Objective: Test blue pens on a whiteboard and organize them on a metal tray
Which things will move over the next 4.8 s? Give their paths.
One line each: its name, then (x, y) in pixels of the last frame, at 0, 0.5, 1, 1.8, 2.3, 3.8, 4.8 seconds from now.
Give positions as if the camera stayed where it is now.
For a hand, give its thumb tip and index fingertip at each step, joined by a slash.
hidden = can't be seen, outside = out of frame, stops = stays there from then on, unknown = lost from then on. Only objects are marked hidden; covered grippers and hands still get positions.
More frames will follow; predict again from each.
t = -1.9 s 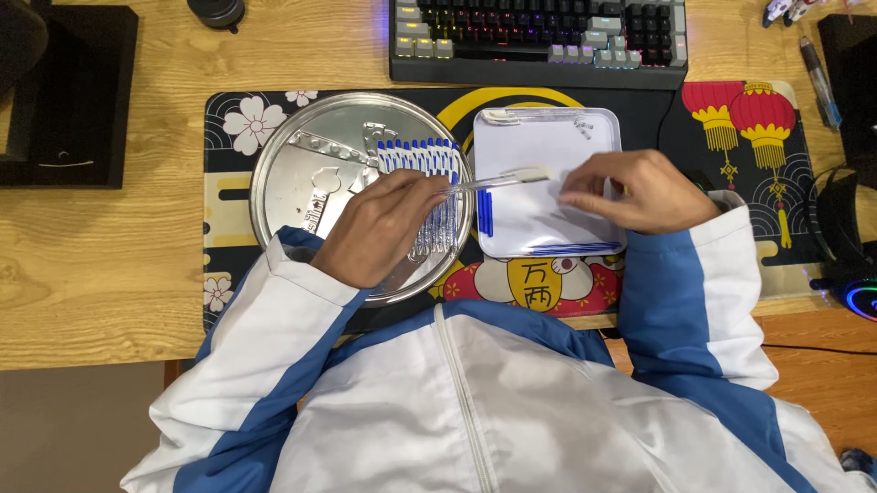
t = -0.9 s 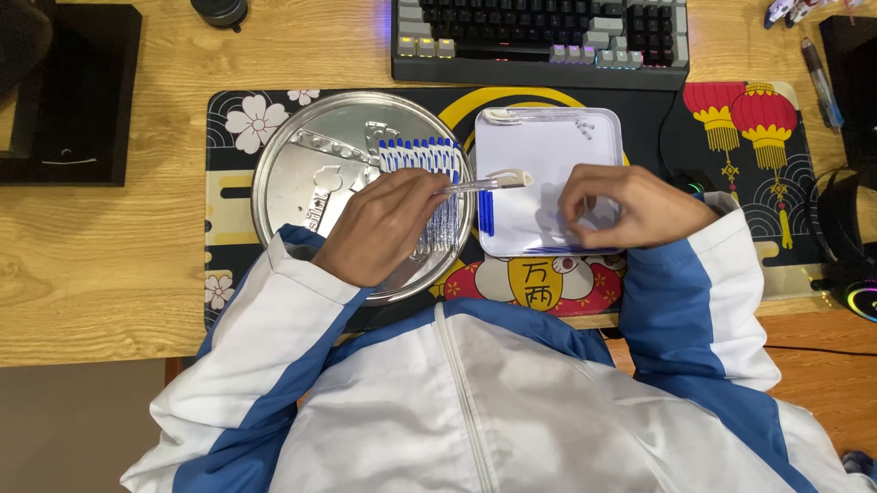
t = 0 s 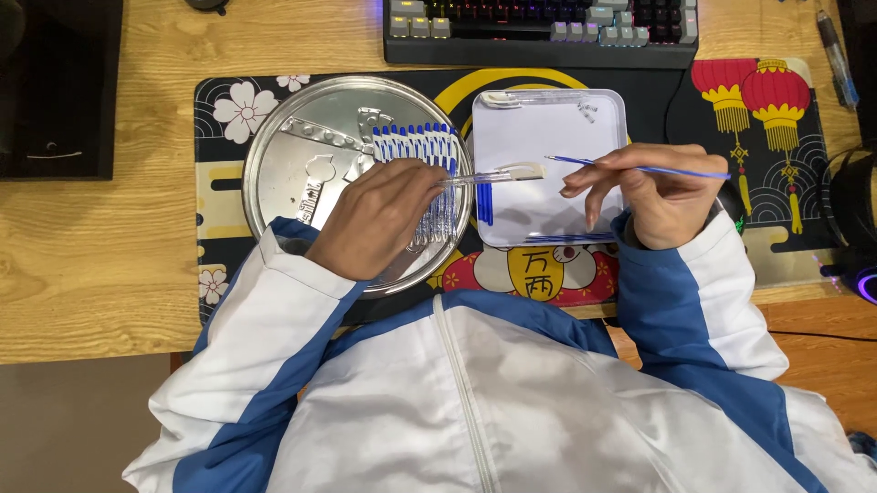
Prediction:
thin blue ink refill: (639, 167) (640, 163) (487, 177) hidden hidden hidden hidden
blue pen plunger: (491, 204) (491, 204) (491, 204) (491, 204) (516, 202) (620, 124) (601, 162)
right hand: (631, 176)/(599, 160) (621, 170)/(589, 169) (515, 226)/(505, 178) (491, 233)/(483, 182) (523, 196)/(508, 146) (617, 113)/(627, 111) (588, 162)/(581, 153)

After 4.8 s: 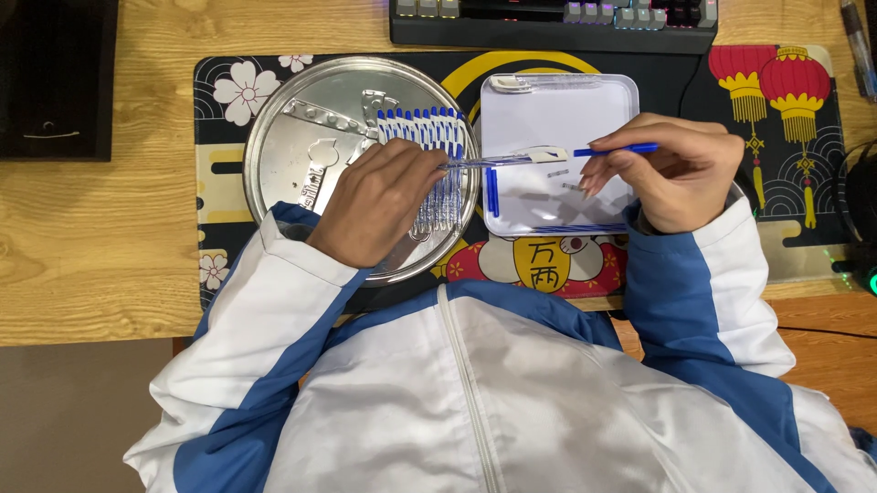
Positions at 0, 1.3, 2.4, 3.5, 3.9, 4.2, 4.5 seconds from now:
clear pen barrel with white clip: (504, 159) (502, 159) (505, 170) (522, 209) (537, 218) (533, 212) (438, 130)
blue pen plunger: (615, 149) (612, 140) (586, 168) hidden hidden hidden hidden
left hand: (440, 176)/(442, 164) (443, 177)/(443, 166) (441, 176)/(452, 163) (455, 203)/(464, 190) (464, 216)/(472, 206) (473, 228)/(491, 197) (436, 181)/(445, 132)
right hand: (601, 149)/(593, 140) (607, 142)/(589, 138) (569, 178)/(558, 157) (587, 217)/(537, 199) (548, 220)/(530, 199) (540, 211)/(523, 193) (551, 168)/(532, 157)

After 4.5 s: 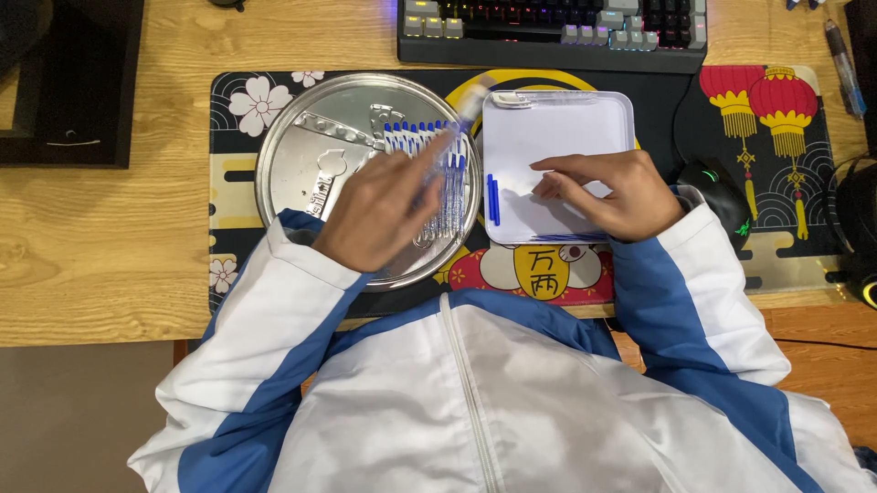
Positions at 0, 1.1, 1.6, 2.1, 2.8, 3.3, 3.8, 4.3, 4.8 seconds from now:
clear pen barrel with white clip: (447, 134) (388, 176) (393, 169) (389, 143) stops
small metal spring: hidden hidden hidden hidden hidden hidden (575, 151) (521, 164) (521, 164)
small metal spring: (549, 148) (549, 148) (549, 148) (549, 148) (548, 162) (598, 135) (603, 121) (603, 121) hidden
left hand: (440, 189)/(450, 143) (392, 199)/(368, 164) (394, 186)/(373, 162) (397, 185)/(380, 165) (400, 179)/(381, 160) (401, 175)/(385, 155) (402, 170)/(397, 150) (403, 172)/(413, 151) (405, 172)/(410, 151)
right hand: (550, 178)/(532, 167) (550, 190)/(534, 181) (551, 197)/(541, 192) (549, 193)/(542, 186) (553, 170)/(549, 164) (606, 136)/(602, 135) (575, 164)/(572, 156) (576, 190)/(575, 171) (564, 101)/(568, 78)

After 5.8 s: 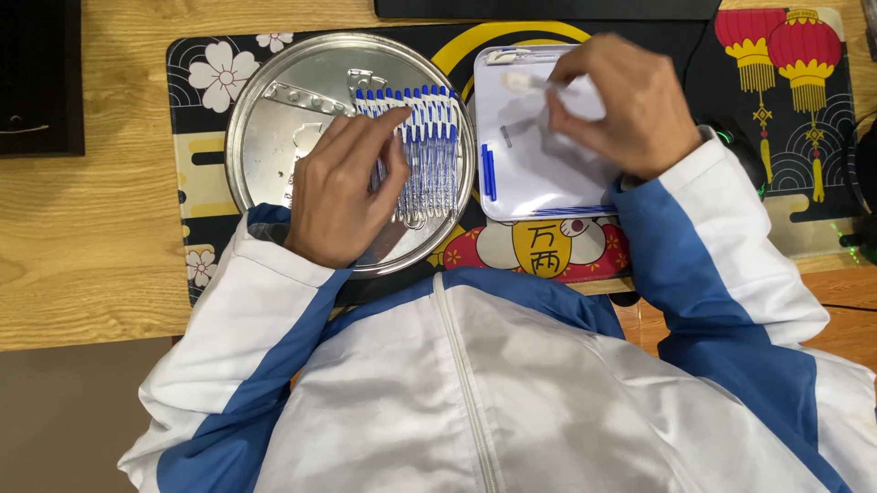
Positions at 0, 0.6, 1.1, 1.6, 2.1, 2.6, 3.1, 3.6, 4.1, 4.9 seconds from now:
clear pen barrel with white clip: (551, 86) (477, 150) (521, 175) (536, 183) (515, 157) (515, 157) (514, 153) (509, 140) stops
small metal spring: (506, 136) (506, 136) (506, 136) (506, 136) (506, 136) (525, 126) (542, 118) (587, 112) (589, 114) hidden
left hand: (397, 144)/(406, 111) (443, 176)/(448, 148) (464, 205)/(450, 150) (450, 198)/(467, 172) (441, 179)/(458, 157) (439, 177)/(455, 157) (437, 175)/(453, 155) (435, 172)/(445, 143) (433, 169)/(443, 145) (433, 175)/(456, 153)
right hand: (548, 92)/(559, 81) (502, 152)/(500, 129) (501, 174)/(492, 142) (492, 196)/(479, 181) (570, 106)/(570, 89) (539, 159)/(524, 130) (552, 135)/(547, 116) (587, 110)/(597, 99) (584, 117)/(593, 106) (542, 185)/(532, 124)

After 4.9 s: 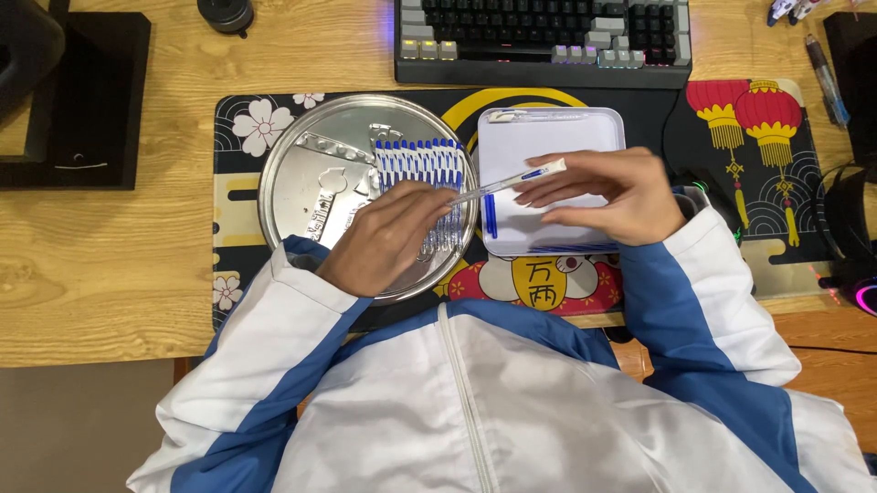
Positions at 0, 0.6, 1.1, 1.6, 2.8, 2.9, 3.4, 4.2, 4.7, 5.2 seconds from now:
clear pen barrel with white clip: (507, 182) (489, 181) (497, 190) (503, 198) (510, 202) (509, 205) (502, 200) (489, 196) (491, 201) (494, 186)
thin blue ink refill: hidden hidden (572, 249) (593, 182) (678, 170) (669, 171) (603, 183) hidden hidden hidden
blue pen plunger: (493, 215) (493, 215) (493, 215) (493, 215) (493, 215) (493, 215) (493, 215) (493, 215) (509, 183) (545, 171)
right hand: (536, 223)/(528, 171) (545, 264)/(546, 250) (541, 248)/(542, 245) (559, 188)/(561, 148) (589, 195)/(577, 200) (582, 199)/(571, 200) (545, 217)/(524, 166) (502, 240)/(503, 204) (520, 214)/(505, 165) (537, 182)/(540, 175)

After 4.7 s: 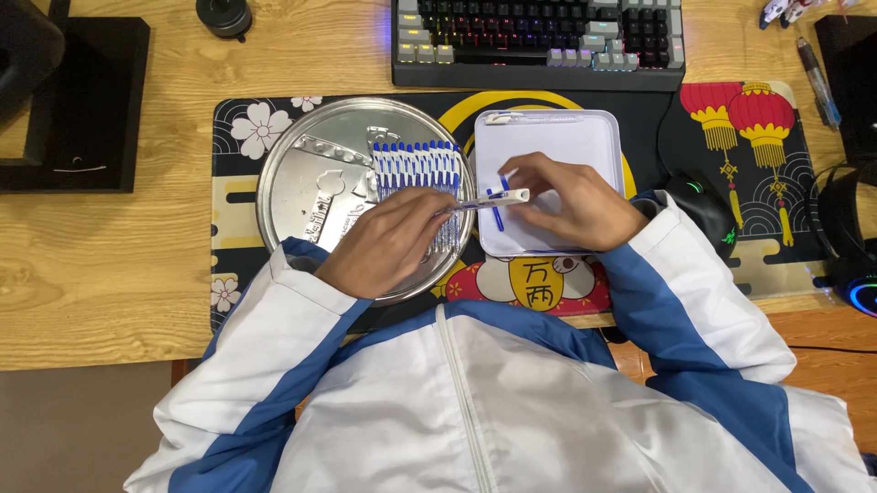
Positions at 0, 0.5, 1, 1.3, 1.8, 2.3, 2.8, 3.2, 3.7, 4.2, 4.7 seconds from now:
clear pen barrel with white clip: (486, 201) (489, 187) (489, 180) (489, 176) (489, 179) (494, 187) (501, 202) (503, 206) (502, 211) (507, 224) (510, 215)
blue pen plunger: (504, 183) (539, 171) (567, 167) (572, 156) (570, 156) (580, 176) (580, 198) (584, 208) (568, 217) hidden hidden
left hand: (443, 219)/(462, 201) (433, 210)/(451, 193) (428, 205)/(441, 189) (429, 204)/(441, 188) (425, 202)/(440, 189) (429, 204)/(444, 191) (424, 214)/(449, 204) (436, 211)/(453, 196) (436, 213)/(452, 197) (439, 220)/(457, 207) (448, 226)/(458, 213)
right hand: (515, 215)/(501, 166) (532, 183)/(534, 176) (558, 167)/(561, 165) (574, 153)/(569, 149) (573, 151)/(568, 151) (556, 181)/(556, 182) (568, 206)/(555, 196) (570, 214)/(552, 203) (567, 255)/(513, 210) (556, 241)/(521, 235) (516, 230)/(497, 216)

